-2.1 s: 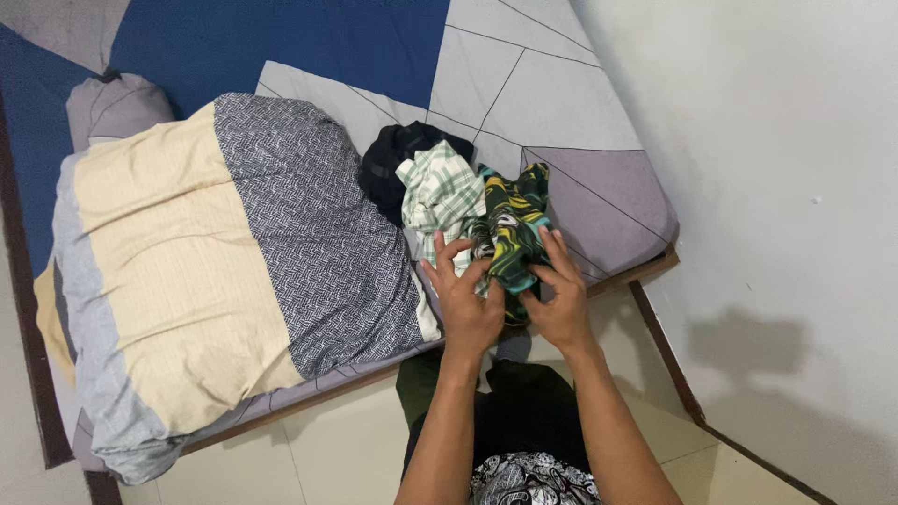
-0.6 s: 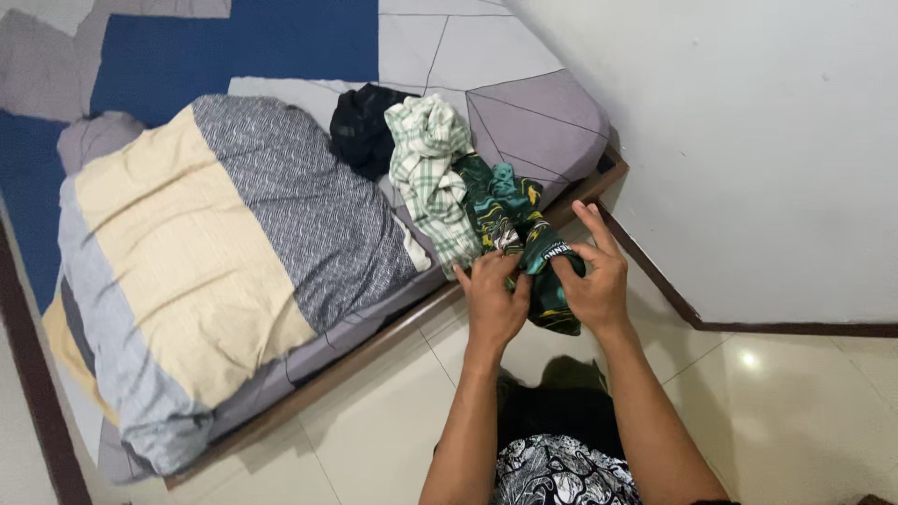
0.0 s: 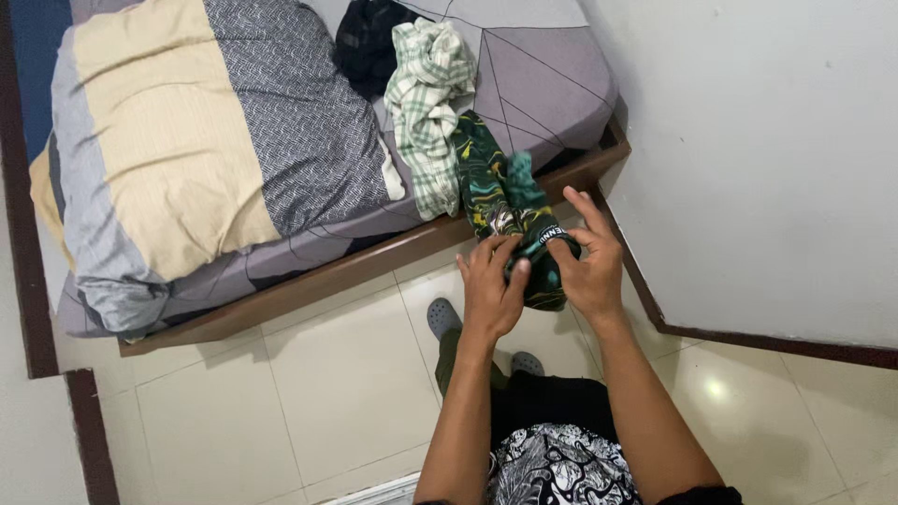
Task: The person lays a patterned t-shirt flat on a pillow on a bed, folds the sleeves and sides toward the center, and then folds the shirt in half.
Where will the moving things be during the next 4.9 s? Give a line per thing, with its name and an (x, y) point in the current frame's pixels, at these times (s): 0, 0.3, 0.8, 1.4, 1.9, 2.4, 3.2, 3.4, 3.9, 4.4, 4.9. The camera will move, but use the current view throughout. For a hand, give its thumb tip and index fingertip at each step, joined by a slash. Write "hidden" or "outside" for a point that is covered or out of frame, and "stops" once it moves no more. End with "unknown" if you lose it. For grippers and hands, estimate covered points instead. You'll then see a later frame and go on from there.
green and yellow patterned t-shirt: (514, 217) (535, 278) (558, 343) (544, 329) (537, 332) (533, 343) (528, 336) (534, 344) (535, 344) (530, 331) (526, 340)
left hand: (527, 260)/(519, 237) (538, 315)/(531, 300) (522, 325)/(522, 323) (513, 338)/(517, 317) (521, 329)/(522, 321) (527, 338)/(528, 328) (509, 344)/(501, 341) (505, 340)/(511, 329) (530, 360)/(537, 346) (505, 343)/(510, 336) (487, 347)/(498, 326)
right hand: (553, 241)/(547, 237) (573, 279)/(565, 276) (579, 308)/(575, 306) (573, 322)/(558, 321) (563, 330)/(555, 322) (549, 333)/(544, 321) (551, 337)/(567, 345) (548, 338)/(573, 343) (540, 338)/(541, 330) (567, 316)/(557, 287) (555, 317)/(555, 313)

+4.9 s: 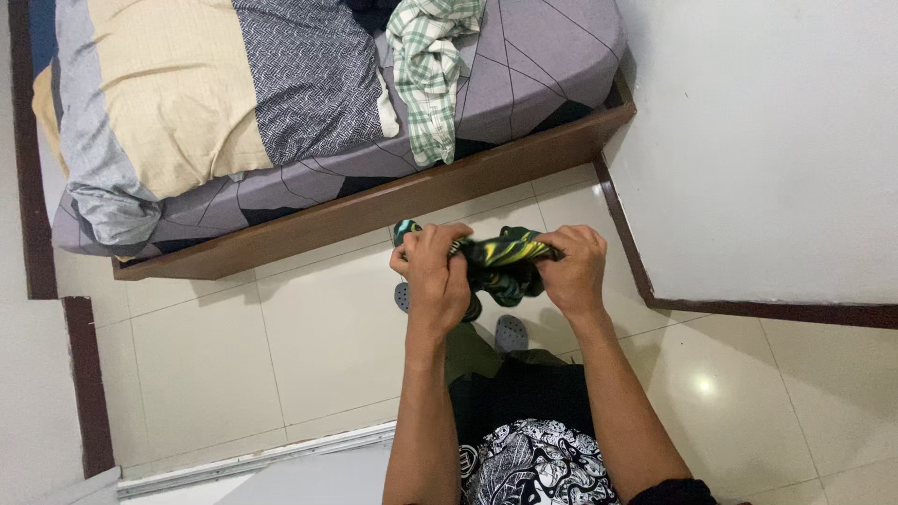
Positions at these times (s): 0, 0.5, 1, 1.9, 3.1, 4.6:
green and yellow patterned t-shirt: (501, 261) (500, 263) (505, 254) (498, 268) (495, 261) (492, 290)
left hand: (459, 255)/(471, 235) (489, 269)/(488, 253) (483, 270)/(497, 256) (473, 262)/(473, 257) (464, 261)/(465, 255) (471, 280)/(493, 258)
right hand: (535, 248)/(534, 243) (515, 274)/(512, 253) (538, 259)/(523, 241) (519, 261)/(533, 253) (533, 257)/(522, 234) (505, 283)/(494, 275)

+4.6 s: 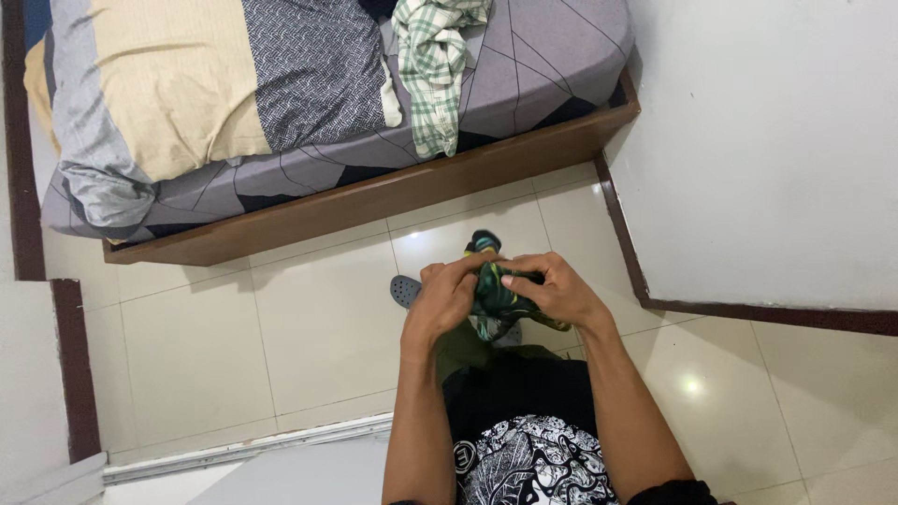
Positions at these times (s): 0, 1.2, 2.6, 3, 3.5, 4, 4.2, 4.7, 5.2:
green and yellow patterned t-shirt: (492, 289) (493, 266) (494, 259) (487, 270) (484, 268) (488, 255) (495, 260) (495, 272) (512, 252)
left hand: (472, 278)/(494, 257) (481, 256)/(469, 238) (482, 259)/(480, 247) (484, 269)/(469, 234) (488, 287)/(467, 255) (463, 260)/(454, 241) (486, 259)/(465, 239) (499, 279)/(477, 244) (476, 268)/(473, 257)
right hand: (506, 282)/(495, 274) (518, 262)/(526, 256) (509, 273)/(511, 263) (503, 278)/(494, 249) (503, 268)/(494, 257) (518, 271)/(517, 260) (513, 277)/(510, 263) (503, 266)/(497, 252) (532, 249)/(529, 237)

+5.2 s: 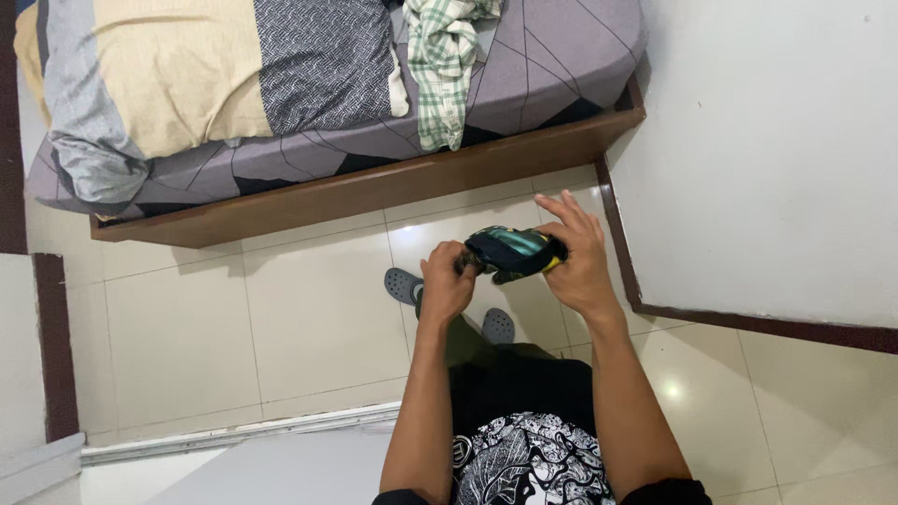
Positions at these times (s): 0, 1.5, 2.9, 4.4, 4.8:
green and yellow patterned t-shirt: (511, 252) (490, 260) (383, 223) (344, 162) (351, 157)
left hand: (473, 266)/(470, 255) (470, 262)/(465, 250) (369, 211)/(371, 206) (317, 187)/(319, 168) (312, 188)/(311, 172)
right hand: (532, 251)/(530, 238) (493, 257)/(487, 244) (401, 214)/(392, 204) (326, 109)/(329, 107) (342, 90)/(351, 89)

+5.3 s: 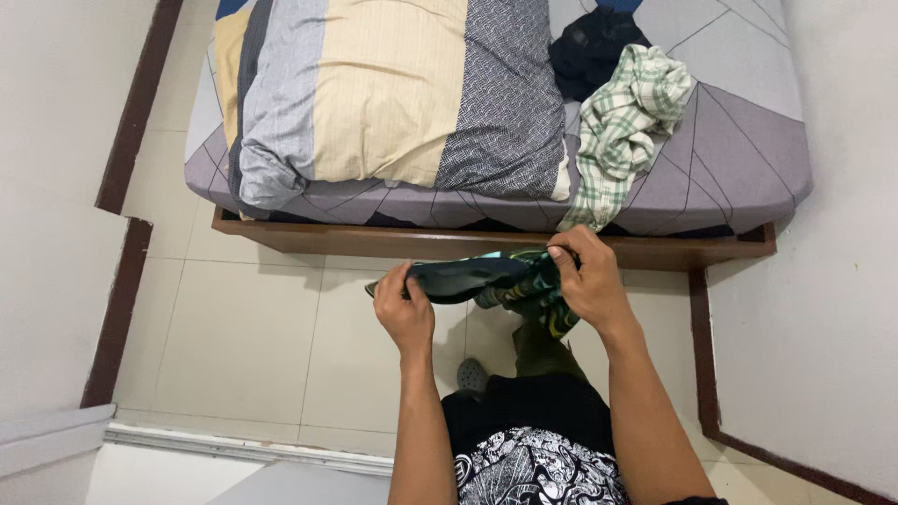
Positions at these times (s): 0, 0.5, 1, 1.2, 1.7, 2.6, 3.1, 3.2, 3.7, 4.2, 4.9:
green and yellow patterned t-shirt: (498, 283) (484, 292) (483, 276) (477, 261) (431, 191) (356, 107) (339, 64) (350, 65) (373, 24) (391, 6) (417, 72)
left hand: (410, 277)/(409, 263) (400, 265)/(399, 265) (394, 289)/(393, 256) (379, 270)/(384, 255) (333, 206)/(334, 190) (266, 106)/(256, 107) (273, 61)/(243, 42) (283, 50)/(250, 25) outside outside (364, 30)/(338, 16)
right hand: (548, 244)/(552, 246) (540, 274)/(543, 259) (545, 227)/(546, 216) (541, 205)/(543, 196) (504, 141)/(507, 133) (437, 52)/(446, 56) (443, 14)/outside (454, 34)/(460, 17) outside outside (458, 15)/outside

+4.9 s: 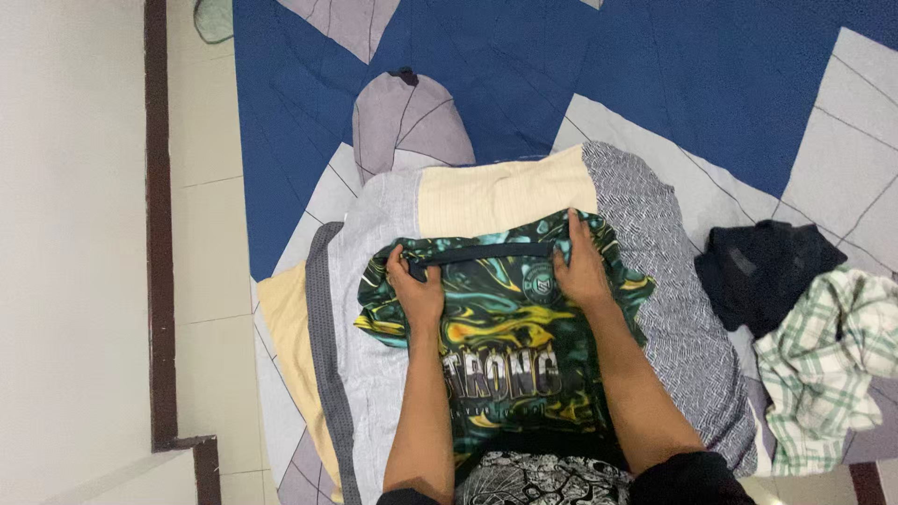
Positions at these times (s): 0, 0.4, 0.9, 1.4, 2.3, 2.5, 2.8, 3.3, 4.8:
green and yellow patterned t-shirt: (505, 337) (504, 329) (498, 309) (496, 285) (524, 352) (529, 348) (516, 339) (528, 353) (537, 363)
left hand: (434, 266)/(400, 247) (431, 260)/(423, 245) (442, 269)/(422, 248) (441, 344)/(406, 325) (451, 475)/(443, 470) (454, 479)/(436, 468) (450, 474)/(434, 470) (432, 482)/(422, 487) (452, 491)/(442, 495)
right hand: (557, 253)/(576, 209) (536, 227)/(546, 223) (515, 266)/(528, 235) (479, 330)/(495, 290) (433, 406)/(457, 393) (451, 380)/(471, 379) (457, 377)/(474, 376) (436, 389)/(450, 392) (473, 396)/(474, 379)

